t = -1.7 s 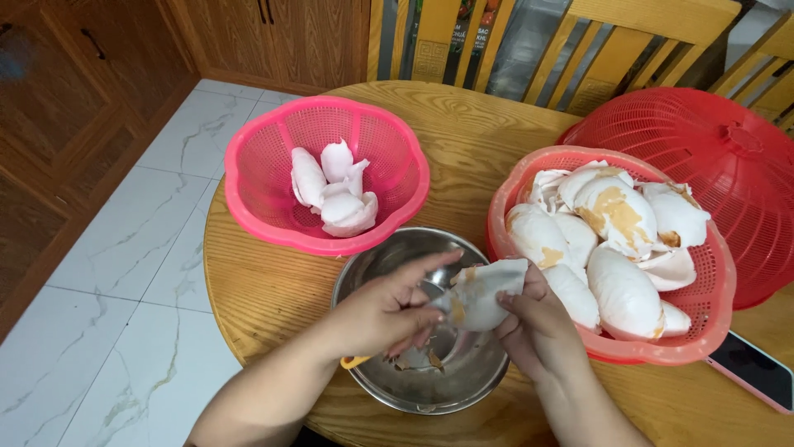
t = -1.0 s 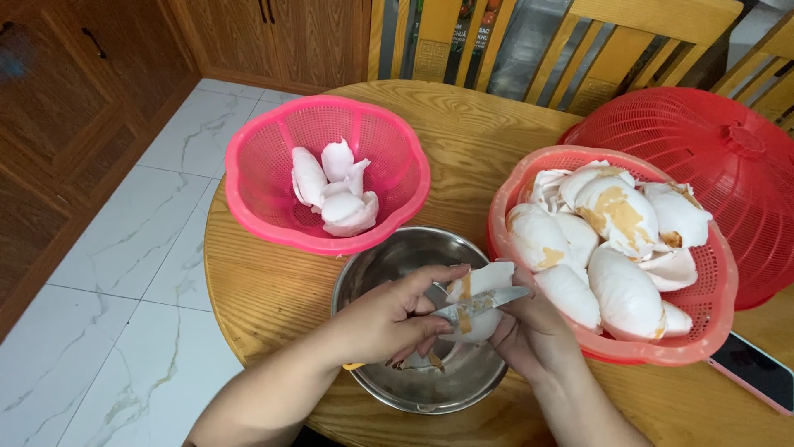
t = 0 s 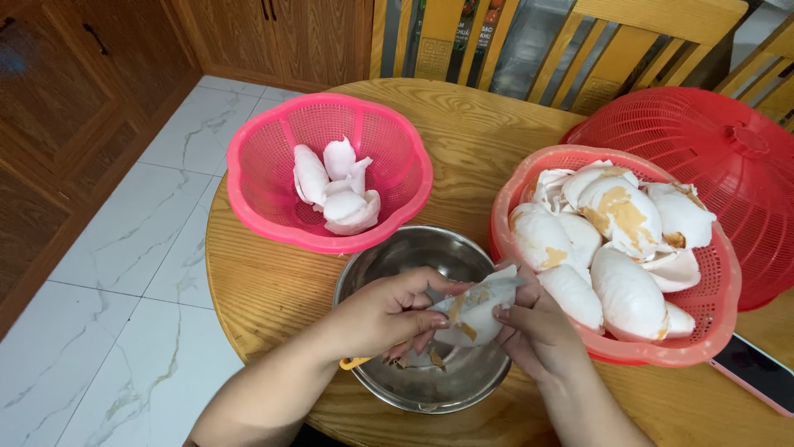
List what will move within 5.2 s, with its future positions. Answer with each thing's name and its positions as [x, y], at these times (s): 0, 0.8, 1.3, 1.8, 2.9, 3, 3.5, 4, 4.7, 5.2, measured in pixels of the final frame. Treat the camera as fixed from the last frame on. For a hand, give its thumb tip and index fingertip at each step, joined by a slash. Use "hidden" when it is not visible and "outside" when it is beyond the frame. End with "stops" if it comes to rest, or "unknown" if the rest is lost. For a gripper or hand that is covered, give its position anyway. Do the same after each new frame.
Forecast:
paring knife with yellow handle: [432, 314] [435, 316] [436, 308] [436, 310] [437, 306] [436, 305] [410, 290] [435, 325] [431, 300] [436, 294]
small white coconut meat piece: [478, 309] [485, 297] [482, 304] [486, 297] [483, 302] [483, 300] [514, 308] [520, 286] [480, 259] [479, 261]
left hand: [444, 321]/[468, 291] [445, 322]/[463, 252] [444, 311]/[470, 273] [445, 316]/[472, 267] [443, 307]/[469, 263] [442, 306]/[468, 264] [420, 276]/[431, 212] [443, 328]/[480, 299] [436, 313]/[453, 242] [433, 305]/[462, 264]
right hand: [494, 312]/[496, 278] [507, 295]/[494, 267] [505, 297]/[502, 267] [514, 294]/[500, 269] [508, 293]/[495, 266] [508, 292]/[497, 258] [560, 307]/[559, 275] [562, 269]/[530, 250] [476, 271]/[465, 252] [486, 275]/[476, 255]

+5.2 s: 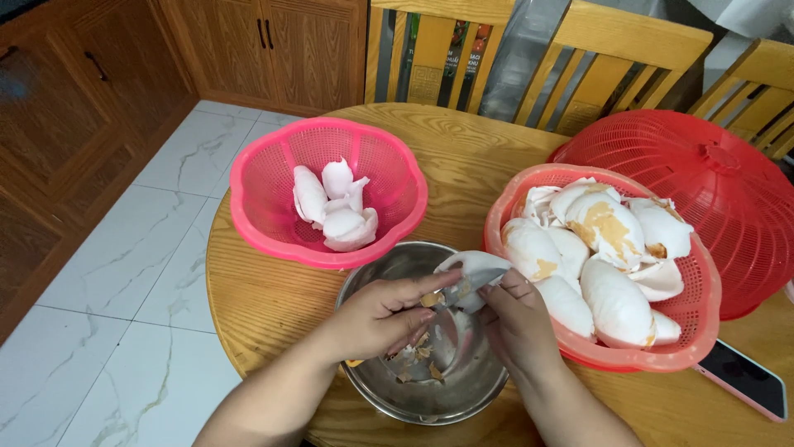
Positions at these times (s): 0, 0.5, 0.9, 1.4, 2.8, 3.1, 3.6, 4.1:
paring knife with yellow handle: [434, 304] [430, 313] [423, 301] [424, 300] [405, 286] [408, 318] [405, 325] [412, 316]
small white coconut meat piece: [474, 273] [478, 272] [476, 281] [479, 282] [471, 278] [401, 209] [365, 232] [365, 232]
left hand: [431, 314]/[458, 274] [433, 323]/[457, 273] [426, 306]/[449, 266] [427, 308]/[449, 263] [416, 282]/[432, 238] [413, 308]/[442, 296] [410, 322]/[439, 319] [413, 317]/[455, 295]
right hand: [481, 287]/[471, 268] [476, 288]/[467, 267] [469, 295]/[463, 286] [461, 303]/[461, 296] [470, 307]/[467, 288] [390, 216]/[404, 205] [373, 225]/[366, 191] [625, 271]/[622, 256]

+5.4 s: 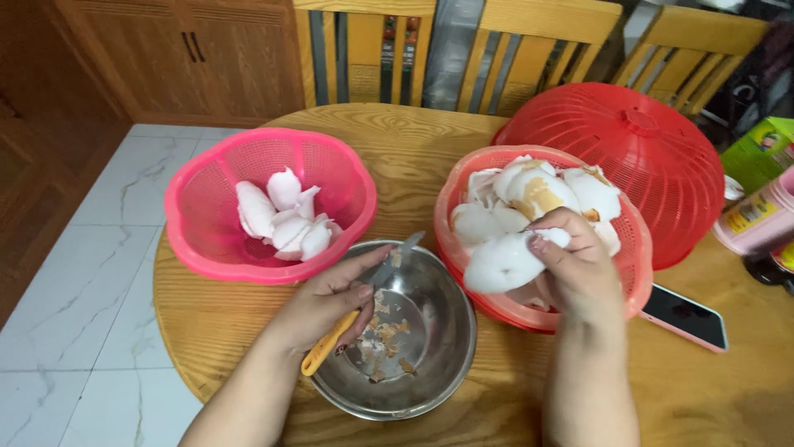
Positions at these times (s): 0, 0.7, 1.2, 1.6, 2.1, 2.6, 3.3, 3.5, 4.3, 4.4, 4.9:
paring knife with yellow handle: [362, 298] [355, 295] [375, 303] [372, 296] [382, 311] [363, 284] [381, 301] [380, 299] [381, 288] [381, 287] [360, 278]
curved white coconut meat piece: [511, 261] [399, 277] [406, 251] [401, 258] [396, 261] [413, 250] [412, 249] [412, 252] [414, 252] [417, 252] [415, 245]
left hand: [369, 290]/[390, 251] [359, 283]/[383, 258] [381, 310]/[396, 254] [378, 298]/[395, 255] [388, 315]/[408, 264] [368, 286]/[375, 235] [385, 308]/[394, 246] [387, 304]/[398, 243] [385, 295]/[397, 254] [386, 296]/[395, 253] [362, 280]/[370, 238]
right hand: [533, 243]/[534, 232] [400, 280]/[401, 273] [410, 280]/[408, 267] [400, 285]/[399, 270] [408, 295]/[406, 276] [427, 235]/[417, 232] [424, 241]/[418, 243] [434, 248]/[422, 243] [428, 255]/[414, 239] [429, 258]/[413, 239] [429, 247]/[418, 230]

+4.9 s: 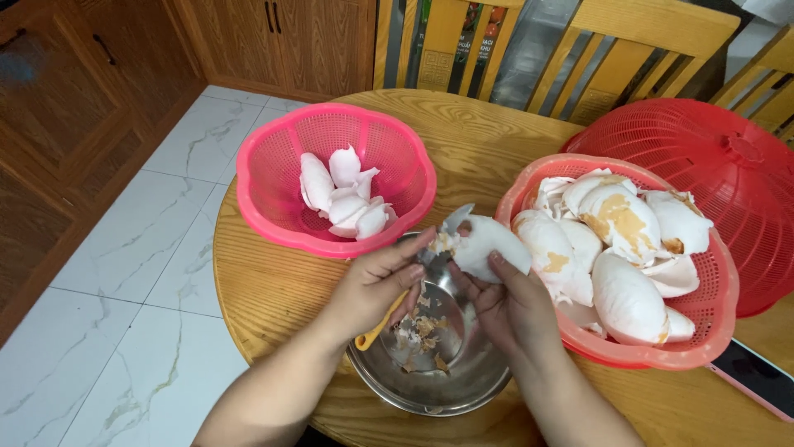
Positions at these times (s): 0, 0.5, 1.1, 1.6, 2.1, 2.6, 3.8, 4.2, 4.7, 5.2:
paring knife with yellow handle: [416, 269] [441, 285] [432, 283] [431, 286] [426, 284] [429, 287] [419, 282] [414, 276] [428, 284] [429, 290]
curved white coconut meat piece: [489, 247] [495, 241] [481, 250] [491, 245] [484, 249] [492, 245] [488, 251] [486, 255] [503, 242] [472, 258]
left hand: [417, 271]/[433, 231] [438, 296]/[458, 268] [431, 292]/[453, 252] [432, 295]/[454, 245] [426, 287]/[447, 252] [429, 301]/[435, 228] [421, 290]/[437, 244] [416, 281]/[431, 250] [430, 294]/[453, 252] [428, 302]/[442, 242]
right hand: [492, 250]/[483, 231] [500, 248]/[490, 230] [486, 256]/[475, 241] [489, 261]/[479, 236] [480, 263]/[475, 236] [491, 260]/[485, 236] [491, 267]/[482, 235] [490, 263]/[481, 235] [510, 250]/[495, 229] [488, 262]/[469, 255]

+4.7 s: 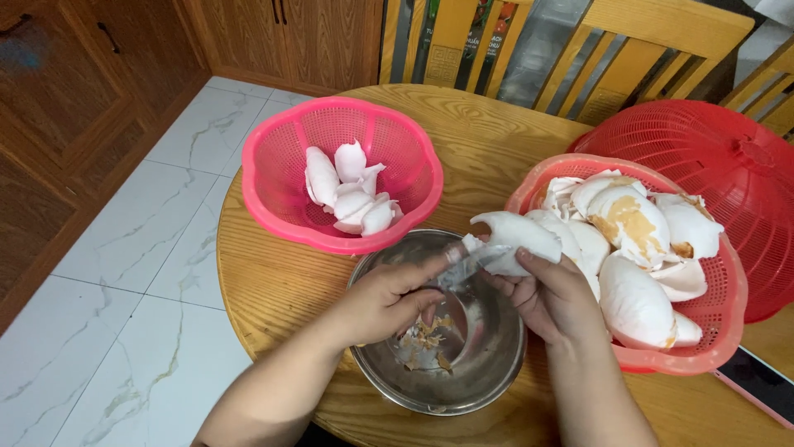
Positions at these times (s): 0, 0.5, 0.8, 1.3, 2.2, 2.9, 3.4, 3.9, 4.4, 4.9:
paring knife with yellow handle: [437, 282] [437, 288] [434, 288] [432, 285] [430, 284] [408, 279] [411, 283] [420, 304] [403, 318] [415, 302]
curved white coconut meat piece: [515, 241] [484, 257] [482, 257] [480, 261] [502, 250] [497, 287] [486, 326] [477, 178] [312, 181] [312, 181]
left hand: [438, 292]/[462, 251] [436, 300]/[451, 240] [433, 302]/[449, 242] [431, 298]/[448, 251] [430, 293]/[451, 253] [419, 265]/[440, 238] [424, 271]/[438, 224] [435, 299]/[460, 285] [431, 309]/[449, 297] [432, 304]/[454, 299]
right hand: [520, 249]/[506, 227] [497, 261]/[478, 253] [493, 261]/[474, 255] [492, 265]/[475, 259] [499, 273]/[494, 240] [497, 307]/[484, 279] [514, 302]/[490, 307] [469, 209]/[493, 213] [385, 219]/[389, 221] [458, 358]/[455, 323]

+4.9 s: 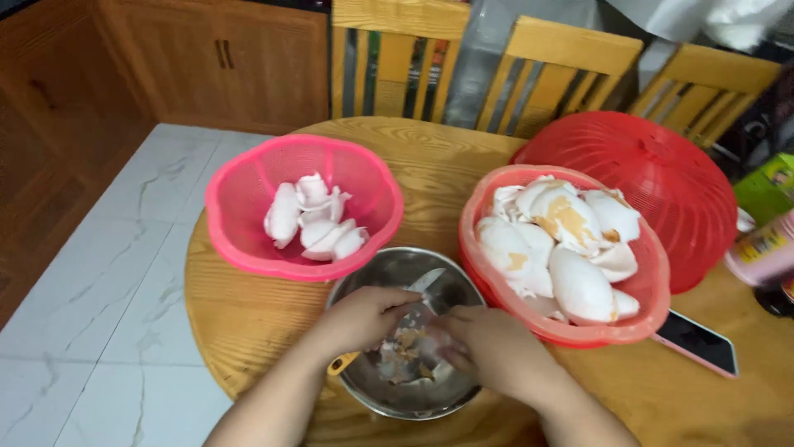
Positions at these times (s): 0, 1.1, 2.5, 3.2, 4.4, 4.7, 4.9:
paring knife with yellow handle: [391, 310] [386, 310] [383, 314] [408, 330] stops
large coconut meat piece with brown patches: [582, 286] [571, 271] [452, 278] [433, 277] [435, 282] stops
left hand: [406, 309]/[426, 302] [411, 312]/[415, 278] [382, 332]/[404, 272] [418, 332]/[434, 281] [423, 330]/[442, 289] [419, 328]/[443, 291] [419, 324]/[442, 293]
right hand: [438, 354]/[430, 323] [563, 297]/[580, 245] [480, 267]/[443, 268] [454, 272]/[418, 271] [462, 266]/[416, 277] [458, 266]/[411, 279] [455, 266]/[413, 282]

